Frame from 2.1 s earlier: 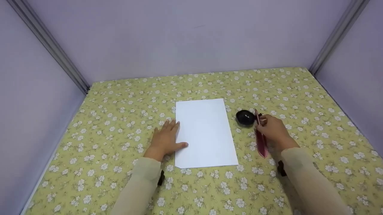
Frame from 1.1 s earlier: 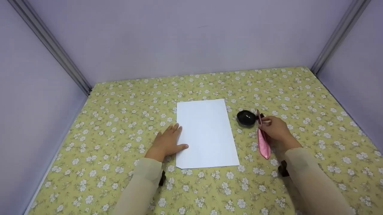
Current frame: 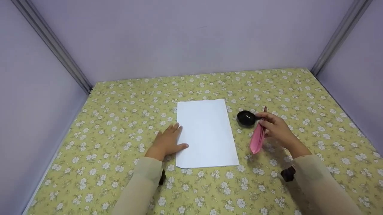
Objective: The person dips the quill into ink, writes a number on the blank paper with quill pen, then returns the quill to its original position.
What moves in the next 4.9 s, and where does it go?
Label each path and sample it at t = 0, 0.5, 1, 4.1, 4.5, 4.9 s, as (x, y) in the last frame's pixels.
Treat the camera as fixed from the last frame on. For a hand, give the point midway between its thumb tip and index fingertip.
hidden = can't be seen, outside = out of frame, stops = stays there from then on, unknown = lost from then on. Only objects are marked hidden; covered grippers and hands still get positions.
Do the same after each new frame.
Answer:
dark pink feather quill pen: (259, 133) (258, 131) (259, 128) (270, 113) (263, 109) (254, 106)
right hand: (258, 117) (256, 120) (255, 119) (251, 112) (245, 109) (238, 106)

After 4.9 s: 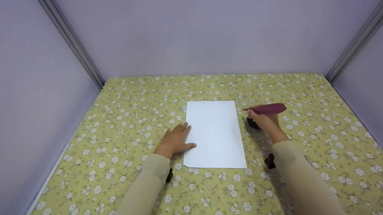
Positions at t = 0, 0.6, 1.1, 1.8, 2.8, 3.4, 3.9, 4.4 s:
dark pink feather quill pen: (266, 109) (249, 108) (241, 111) (235, 112) (228, 118) (227, 122) (226, 126) (228, 129)
right hand: (248, 109) (234, 110) (227, 113) (222, 116) (213, 124) (212, 129) (212, 136) (213, 140)

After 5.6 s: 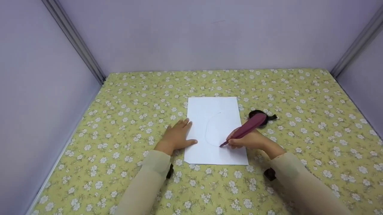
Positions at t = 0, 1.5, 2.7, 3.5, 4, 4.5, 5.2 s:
dark pink feather quill pen: (244, 130) (255, 126) (251, 119) (246, 116) (242, 115) (238, 116) (232, 118)
right hand: (228, 140) (238, 134) (234, 124) (229, 121) (226, 121) (222, 121) (217, 124)

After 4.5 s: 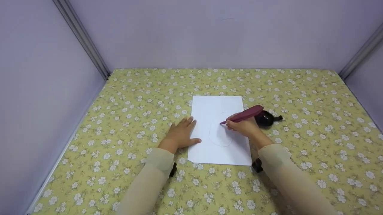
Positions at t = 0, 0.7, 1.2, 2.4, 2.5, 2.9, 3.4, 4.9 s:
dark pink feather quill pen: (243, 116) (237, 118) (235, 119) (240, 113) (242, 112) (248, 108) (257, 106) (292, 109)
right hand: (227, 121) (221, 123) (218, 125) (220, 117) (221, 115) (226, 105) (235, 99) (269, 99)

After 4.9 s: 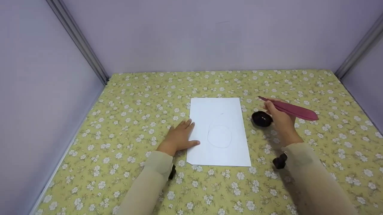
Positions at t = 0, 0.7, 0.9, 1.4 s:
dark pink feather quill pen: (288, 109) (299, 110) (298, 111) (291, 116)
right hand: (266, 99) (276, 102) (276, 105) (275, 110)

